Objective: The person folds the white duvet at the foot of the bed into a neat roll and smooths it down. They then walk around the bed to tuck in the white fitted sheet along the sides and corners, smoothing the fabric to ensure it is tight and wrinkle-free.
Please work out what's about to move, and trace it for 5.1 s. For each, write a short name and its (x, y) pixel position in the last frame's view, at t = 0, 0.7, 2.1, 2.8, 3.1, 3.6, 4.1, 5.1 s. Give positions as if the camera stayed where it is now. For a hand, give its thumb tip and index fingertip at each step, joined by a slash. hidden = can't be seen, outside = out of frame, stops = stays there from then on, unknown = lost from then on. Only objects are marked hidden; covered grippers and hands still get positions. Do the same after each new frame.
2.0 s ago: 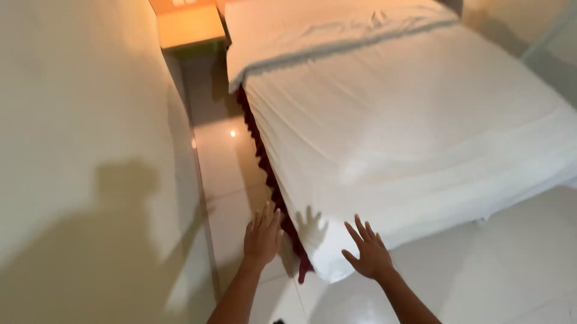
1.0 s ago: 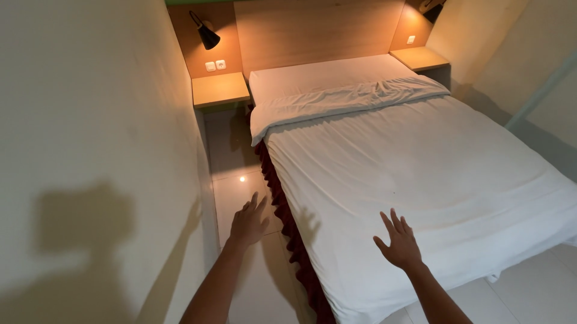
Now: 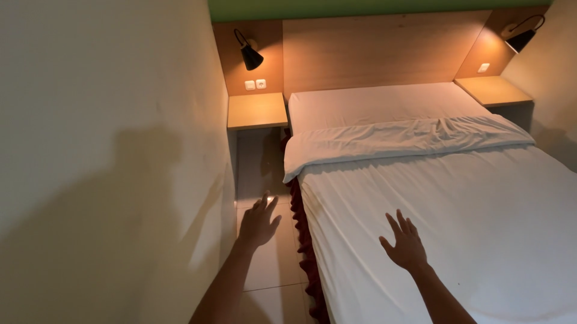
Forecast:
white duvet: (424, 189) (424, 189) (424, 189) (424, 189) (424, 189) (424, 189) (424, 189) (392, 113)
left hand: (279, 218)/(275, 197) (267, 138)/(266, 124) (307, 76)/(313, 68) (327, 71)/(334, 66) (331, 72)/(338, 68) (338, 94)/(345, 91) (358, 102)/(367, 94) (371, 102)/(380, 103)
right hand: (381, 239)/(388, 215) (353, 167)/(362, 150) (358, 116)/(372, 107) (363, 111)/(377, 105) (365, 112)/(379, 106) (370, 123)/(384, 115) (391, 131)/(400, 120) (403, 125)/(402, 116)

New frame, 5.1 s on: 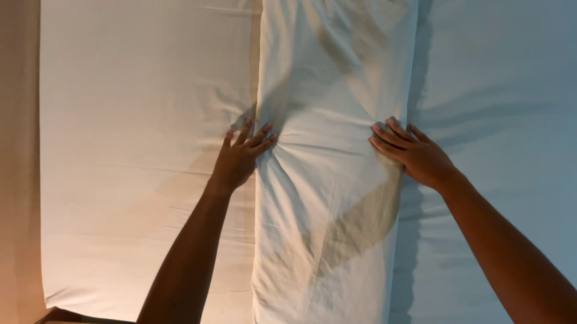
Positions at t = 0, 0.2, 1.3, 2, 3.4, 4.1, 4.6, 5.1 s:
white duvet: (338, 148) (341, 149) (338, 163) (344, 164) (333, 195) (328, 211) (334, 213) (342, 198)
left hand: (252, 152)/(275, 136) (263, 154)/(275, 132) (292, 209)/(289, 184) (253, 278)/(237, 258) outside/(205, 315) outside outside outside
right hand: (398, 161)/(370, 139) (382, 154)/(365, 128) (324, 203)/(325, 179) (272, 238)/(261, 214) outside/(260, 302) (244, 307)/(228, 287) (236, 306)/(221, 287) (306, 279)/(296, 255)

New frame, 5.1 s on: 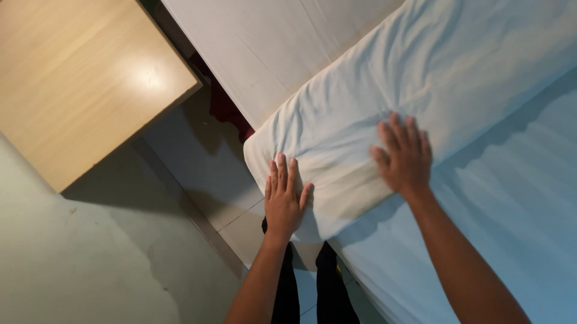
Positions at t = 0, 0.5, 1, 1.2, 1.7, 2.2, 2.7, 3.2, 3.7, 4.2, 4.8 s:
white duvet: (433, 126) (423, 130) (424, 135) (428, 138) (426, 132) (423, 125) (431, 119) (431, 124) (432, 127) (431, 130) (419, 127)
left hand: (311, 185)/(292, 159) (317, 186)/(308, 162) (331, 195)/(324, 171) (335, 193)/(333, 171) (376, 125)/(381, 99) (378, 120)/(383, 94) (373, 120)/(378, 96) (373, 115)/(380, 89) (370, 140)/(372, 113) (338, 205)/(329, 180) (302, 168)/(293, 147)
right hand: (373, 152)/(378, 125) (313, 212)/(309, 185) (381, 154)/(386, 130) (350, 184)/(346, 161) (409, 134)/(414, 111) (456, 93)/(474, 69) (391, 111)/(391, 84) (399, 111)/(409, 83) (375, 147)/(378, 122) (351, 181)/(355, 154) (328, 159)/(330, 134)

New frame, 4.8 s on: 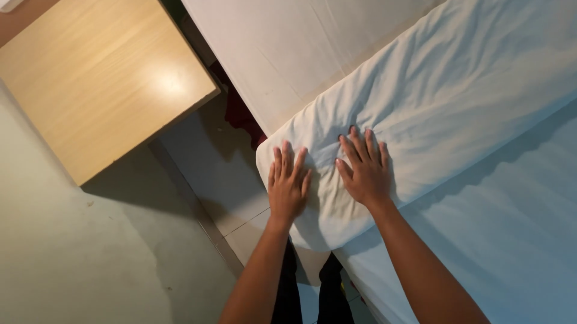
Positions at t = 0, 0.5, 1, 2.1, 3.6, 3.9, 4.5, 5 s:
white duvet: (433, 140) (423, 141) (452, 145) outside stops
left hand: (309, 171)/(301, 147) (328, 173)/(318, 147) (338, 190)/(325, 160) outside/(557, 284) outside unknown
right hand: (338, 164)/(342, 137) (340, 159)/(345, 133) (342, 172)/(350, 144) outside unknown

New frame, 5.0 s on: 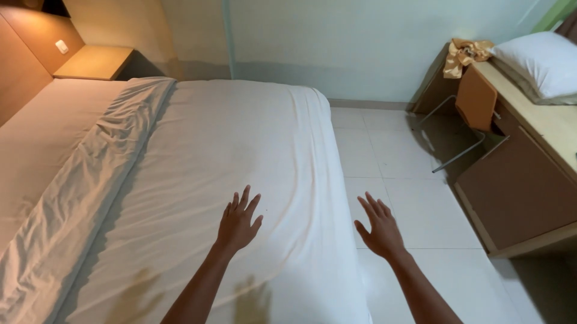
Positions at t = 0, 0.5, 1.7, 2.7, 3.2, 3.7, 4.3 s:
left hand: (261, 217)/(258, 195) (299, 201)/(294, 180) (361, 161)/(350, 144) (332, 96)/(322, 86) (326, 81)/(315, 73) (308, 69)/(297, 62) (299, 54)/(287, 48)
right hand: (355, 222)/(360, 198) (401, 201)/(403, 178) (444, 141)/(443, 122) (391, 79)/(389, 66) (371, 68)/(366, 57) (345, 48)/(340, 37) (326, 37)/(320, 28)

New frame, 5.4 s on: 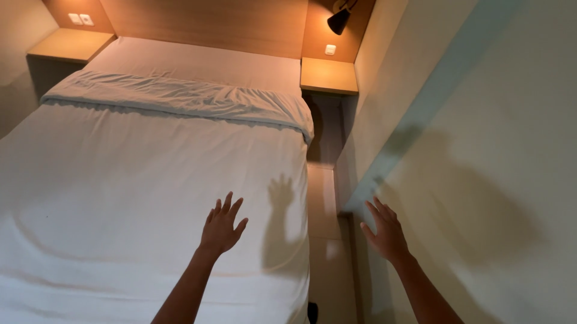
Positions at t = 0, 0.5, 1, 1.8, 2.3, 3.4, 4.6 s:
white duvet: (167, 171) (167, 171) (167, 171) (167, 171) (167, 171) (167, 171) (219, 132)
left hand: (245, 221)/(240, 199) (253, 176)/(245, 159) (254, 140)/(245, 127) (255, 89)/(243, 81) (235, 78)/(223, 73) (228, 91)/(218, 94) (205, 109)/(199, 99)
right hand: (363, 225)/(367, 202) (353, 158)/(355, 139) (342, 114)/(342, 97) (312, 60)/(308, 47) (283, 45)/(277, 35) (242, 49)/(231, 44) (222, 77)/(213, 78)

